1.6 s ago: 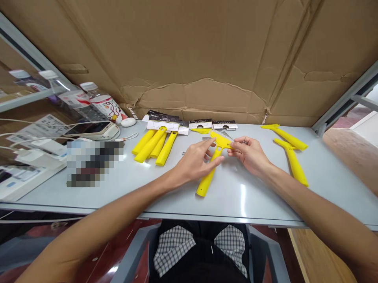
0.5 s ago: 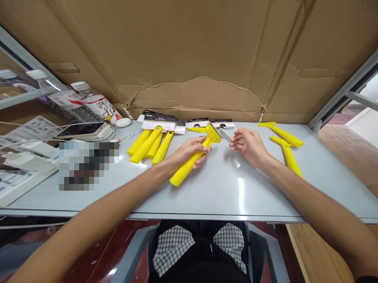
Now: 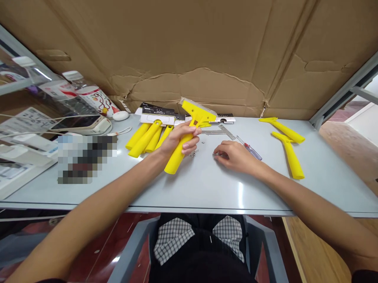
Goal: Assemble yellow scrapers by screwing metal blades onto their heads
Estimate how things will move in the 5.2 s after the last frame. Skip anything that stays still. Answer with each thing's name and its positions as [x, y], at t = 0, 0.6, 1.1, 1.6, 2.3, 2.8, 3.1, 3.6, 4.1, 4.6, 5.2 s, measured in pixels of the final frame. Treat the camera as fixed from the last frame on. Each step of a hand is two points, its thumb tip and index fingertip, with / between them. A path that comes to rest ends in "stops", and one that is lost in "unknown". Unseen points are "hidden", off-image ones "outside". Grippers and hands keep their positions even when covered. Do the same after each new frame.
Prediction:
yellow scraper with metal blade: [186, 139] [186, 142] [191, 149] [198, 156] [198, 157] [199, 158] [199, 158] [200, 158] [200, 158] [200, 158] [196, 157]
small metal screw: hidden hidden hidden [228, 138] [227, 139] [224, 143] [224, 144] [224, 145] [224, 146] [224, 144] [222, 141]
left hand: [199, 129]/[191, 130] [197, 134]/[192, 133] [203, 143]/[197, 146] [211, 151]/[204, 153] [211, 154]/[204, 158] [212, 155]/[205, 159] [213, 155]/[206, 159] [214, 156]/[206, 159] [214, 157]/[207, 160] [214, 156]/[206, 160] [210, 151]/[203, 155]
right hand: [218, 157]/[215, 157] [207, 146]/[207, 150] [226, 153]/[223, 159] [233, 137]/[229, 142] [231, 140]/[228, 143] [227, 142]/[226, 145] [227, 144]/[226, 146] [228, 144]/[227, 148] [228, 146]/[226, 149] [228, 144]/[227, 147] [227, 144]/[223, 146]

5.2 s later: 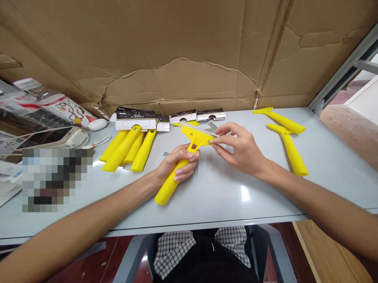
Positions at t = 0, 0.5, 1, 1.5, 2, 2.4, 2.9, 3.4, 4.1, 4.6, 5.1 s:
screwdriver with clear purple and red handle: hidden hidden [244, 141] [231, 141] [234, 136] [233, 137] [234, 139] [229, 137] [227, 136] [224, 138] [223, 138]
small metal screw: [209, 141] [207, 140] [205, 138] [205, 138] [205, 137] [207, 140] [206, 140] [205, 140] [204, 141] [202, 140] [200, 141]
left hand: [196, 155]/[189, 160] [196, 153]/[189, 159] [196, 150]/[188, 155] [197, 150]/[190, 155] [197, 150]/[192, 155] [201, 152]/[196, 154] [200, 152]/[195, 154] [199, 152]/[194, 154] [199, 152]/[194, 154] stops
right hand: [216, 144]/[212, 148] [226, 132]/[222, 129] [244, 145]/[245, 143] [228, 143]/[224, 142] [231, 139]/[227, 138] [232, 136]/[227, 144] [227, 137]/[231, 139] [226, 138]/[224, 144] [226, 139]/[223, 144] [225, 143]/[215, 140] [226, 140]/[215, 142]

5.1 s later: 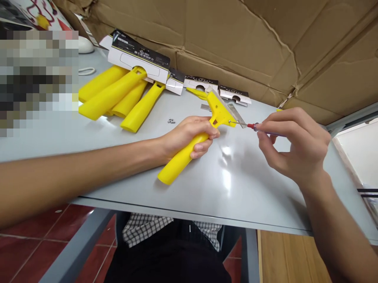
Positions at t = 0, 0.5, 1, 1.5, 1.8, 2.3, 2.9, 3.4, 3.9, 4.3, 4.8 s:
right hand: [262, 133]/[257, 131] [265, 124]/[275, 130] [264, 129]/[272, 128] [263, 133]/[264, 134] [264, 133]/[258, 133] [274, 122]/[265, 125] [264, 132]/[258, 135] [263, 133]/[260, 131] [262, 135]/[256, 127] [259, 132]/[260, 135] [260, 129]/[261, 127]

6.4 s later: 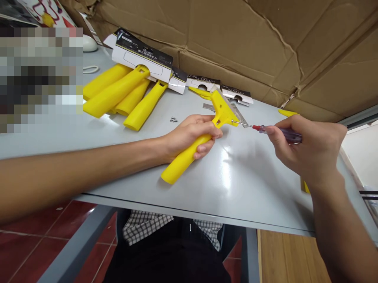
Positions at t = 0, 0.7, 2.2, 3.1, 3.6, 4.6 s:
right hand: [263, 128]/[276, 134] [267, 130]/[275, 129] [267, 130]/[271, 127] [267, 125]/[275, 134] [267, 126]/[274, 133] [266, 128]/[270, 129]

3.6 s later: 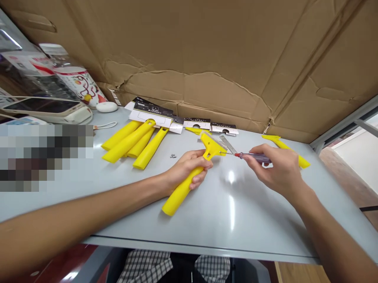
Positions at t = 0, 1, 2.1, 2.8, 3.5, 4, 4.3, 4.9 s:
right hand: [245, 156]/[252, 160] [245, 157]/[249, 157] [248, 157]/[247, 157] [251, 156]/[244, 161] [242, 158]/[247, 161] [244, 159]/[248, 160] [246, 159]/[251, 159] [247, 152]/[252, 155]

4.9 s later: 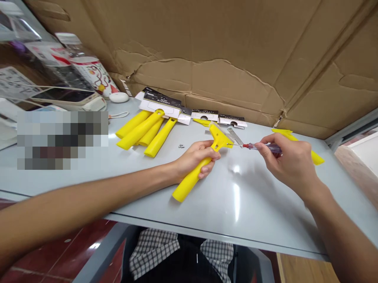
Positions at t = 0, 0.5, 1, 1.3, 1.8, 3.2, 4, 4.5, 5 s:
yellow scraper with metal blade: [204, 162] [204, 163] [205, 164] [204, 160] [196, 142] [198, 150] [202, 157] [205, 168] [207, 166]
screwdriver with clear purple and red handle: [259, 147] [258, 149] [260, 153] [257, 155] [251, 154] [259, 159] hidden hidden hidden
left hand: [223, 157]/[218, 153] [222, 157]/[219, 152] [223, 155]/[219, 151] [218, 146]/[216, 147] [203, 124]/[205, 130] [208, 133]/[208, 142] [218, 141]/[218, 145] [228, 159]/[219, 155] [227, 163]/[215, 155]
right hand: [257, 144]/[261, 148] [253, 150]/[256, 149] [256, 156]/[251, 151] [257, 158]/[253, 157] [246, 155]/[245, 152] [222, 161]/[219, 166] [233, 145]/[235, 150] [244, 132]/[243, 139] [226, 145]/[227, 147]

